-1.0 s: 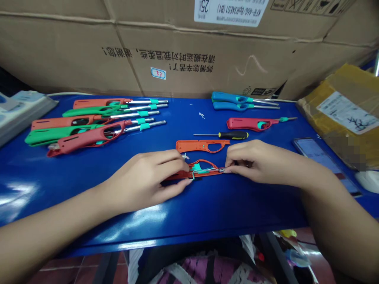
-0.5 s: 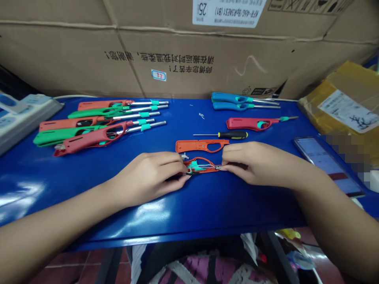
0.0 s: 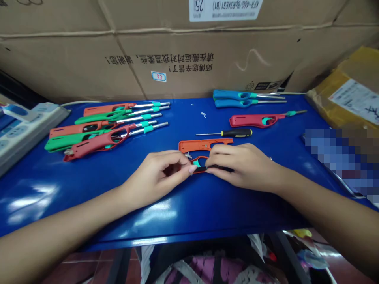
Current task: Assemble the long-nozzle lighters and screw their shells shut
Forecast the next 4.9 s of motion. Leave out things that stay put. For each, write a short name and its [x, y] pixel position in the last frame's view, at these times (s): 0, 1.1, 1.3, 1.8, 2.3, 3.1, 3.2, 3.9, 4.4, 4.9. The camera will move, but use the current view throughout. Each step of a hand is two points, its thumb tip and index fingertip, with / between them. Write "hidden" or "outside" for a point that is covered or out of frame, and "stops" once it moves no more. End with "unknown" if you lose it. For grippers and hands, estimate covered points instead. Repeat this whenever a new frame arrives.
green plastic trigger: [197, 163] [203, 170] [200, 176] [196, 177] [196, 180] [198, 175] stops
metal nozzle with green collar and wires: [261, 160] [257, 164] hidden hidden hidden hidden hidden [247, 166] [247, 166] hidden
left hand: [195, 169]/[191, 174] [195, 182]/[200, 172] [195, 175]/[200, 168] [195, 167]/[197, 165] [195, 164]/[195, 165] [193, 163]/[193, 165] [193, 162]/[193, 164] [193, 162]/[194, 161] [191, 165]/[195, 163] [193, 165]/[196, 164]
right hand: [210, 170]/[209, 169] [211, 166]/[210, 168] [208, 176]/[212, 173] [207, 178]/[215, 175] [210, 177]/[215, 174] [213, 171]/[217, 171] [214, 170]/[216, 171] [227, 168]/[226, 169] [228, 166]/[225, 170] [206, 179]/[210, 172]

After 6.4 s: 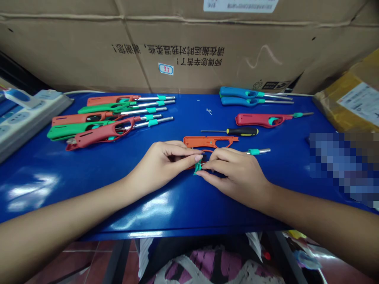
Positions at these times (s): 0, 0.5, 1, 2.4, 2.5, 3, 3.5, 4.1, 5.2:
green plastic trigger: [198, 168] [196, 167] [197, 170] [206, 154] [205, 153] [204, 157] [205, 157] [210, 156] [206, 157]
metal nozzle with green collar and wires: [253, 152] [254, 150] [254, 151] [239, 157] [242, 156] [259, 153] [259, 152] hidden [256, 148]
left hand: [201, 159]/[206, 157] [200, 160]/[206, 157] [200, 161]/[207, 161] [198, 163]/[200, 166] [198, 163]/[200, 165] [198, 170]/[203, 166] [195, 164]/[199, 162] [196, 162]/[198, 161] [196, 160]/[200, 160]
right hand: [200, 171]/[203, 172] [201, 172]/[199, 174] [203, 174]/[198, 175] [212, 151]/[214, 150] [213, 152]/[211, 150] [213, 159]/[208, 161] [216, 158]/[215, 163] [224, 156]/[223, 160] [220, 158]/[219, 163]

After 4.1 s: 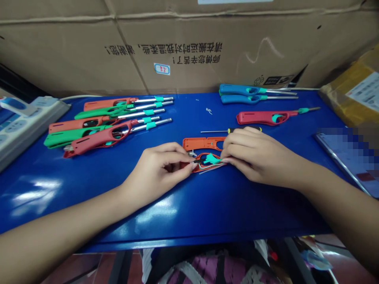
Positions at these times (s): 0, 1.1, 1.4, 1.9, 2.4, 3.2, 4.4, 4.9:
green plastic trigger: [211, 159] [207, 160] [207, 162] [205, 160] [207, 165] [205, 166] [209, 170] [209, 170]
left hand: [196, 166]/[199, 164] [196, 164]/[200, 164] [196, 166]/[200, 168] [195, 165]/[199, 164] [197, 182]/[201, 169] [195, 176]/[196, 169] [195, 181]/[206, 170] [195, 181]/[207, 170]
right hand: [226, 158]/[225, 163] [221, 161]/[221, 166] [221, 161]/[221, 167] [217, 160]/[219, 163] [218, 166]/[220, 168] [217, 170]/[218, 173] [232, 166]/[237, 173] [226, 167]/[233, 172]

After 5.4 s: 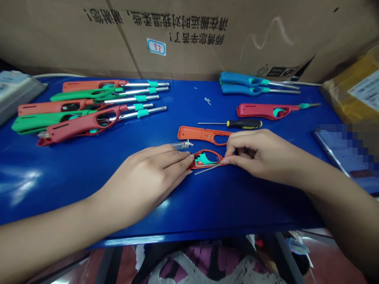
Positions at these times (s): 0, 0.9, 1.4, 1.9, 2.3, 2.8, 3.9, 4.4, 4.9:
clear gas tank with valve: [181, 145] [181, 145] [181, 145] [175, 145] [175, 145] [187, 150] [187, 156] stops
left hand: [191, 173]/[195, 161] [191, 170]/[192, 162] [190, 170]/[194, 163] [178, 148]/[173, 141] [181, 149]/[176, 146] [190, 151]/[193, 154] [192, 158]/[197, 158] stops
right hand: [223, 158]/[233, 164] [223, 161]/[215, 158] [223, 160]/[228, 162] [219, 160]/[215, 155] [209, 167]/[209, 168] [209, 165]/[205, 167] [212, 157]/[213, 159] stops

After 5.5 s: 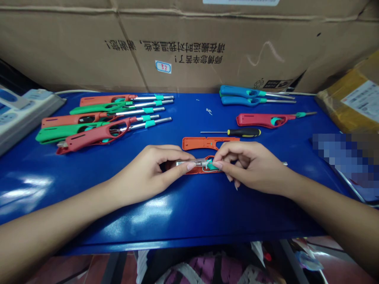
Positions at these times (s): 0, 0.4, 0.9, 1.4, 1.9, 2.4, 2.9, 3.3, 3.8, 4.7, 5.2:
left hand: [196, 166]/[200, 167] [195, 166]/[200, 166] [197, 167]/[201, 168] [197, 166]/[201, 166] [198, 167]/[202, 167] [198, 169]/[205, 168] [196, 166]/[200, 165] [197, 168]/[201, 168] [196, 167]/[202, 166] [188, 169]/[191, 164] [188, 168]/[194, 167]
right hand: [213, 165]/[216, 167] [213, 165]/[215, 167] [213, 165]/[214, 167] [212, 164]/[211, 165] [211, 164]/[212, 166] [212, 165]/[213, 169] [213, 163]/[214, 166] [213, 164]/[211, 166] [212, 163]/[210, 167] [216, 178]/[194, 169] [216, 176]/[194, 166]

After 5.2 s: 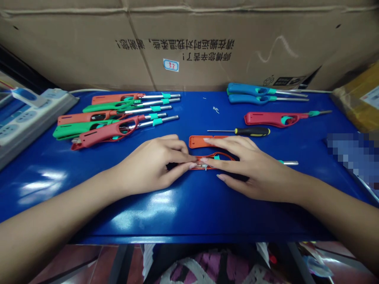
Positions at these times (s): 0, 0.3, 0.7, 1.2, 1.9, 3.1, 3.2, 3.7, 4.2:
open orange lighter body: [200, 163] [199, 163] [199, 163] [199, 162] [206, 161] [208, 161] [208, 160] [210, 161] [208, 164]
orange shell cover: [213, 141] [213, 141] [213, 141] [213, 141] [213, 141] [213, 141] [213, 141] [219, 135] [210, 150]
metal nozzle with green collar and wires: [282, 163] [282, 163] [282, 163] [282, 163] [258, 161] hidden hidden [249, 162] [249, 162]
left hand: [195, 166]/[201, 166] [194, 164]/[200, 161] [192, 167]/[196, 165] [191, 167]/[194, 161] [194, 169]/[214, 163] [193, 168]/[201, 162] [193, 168]/[201, 162] [196, 166]/[206, 152] [186, 161]/[199, 149]
right hand: [223, 175]/[201, 164] [222, 174]/[202, 163] [223, 178]/[204, 165] [224, 173]/[208, 156] [234, 161]/[235, 165] [238, 158]/[238, 160] [238, 158]/[238, 159] [237, 144]/[238, 147] [230, 149]/[225, 136]

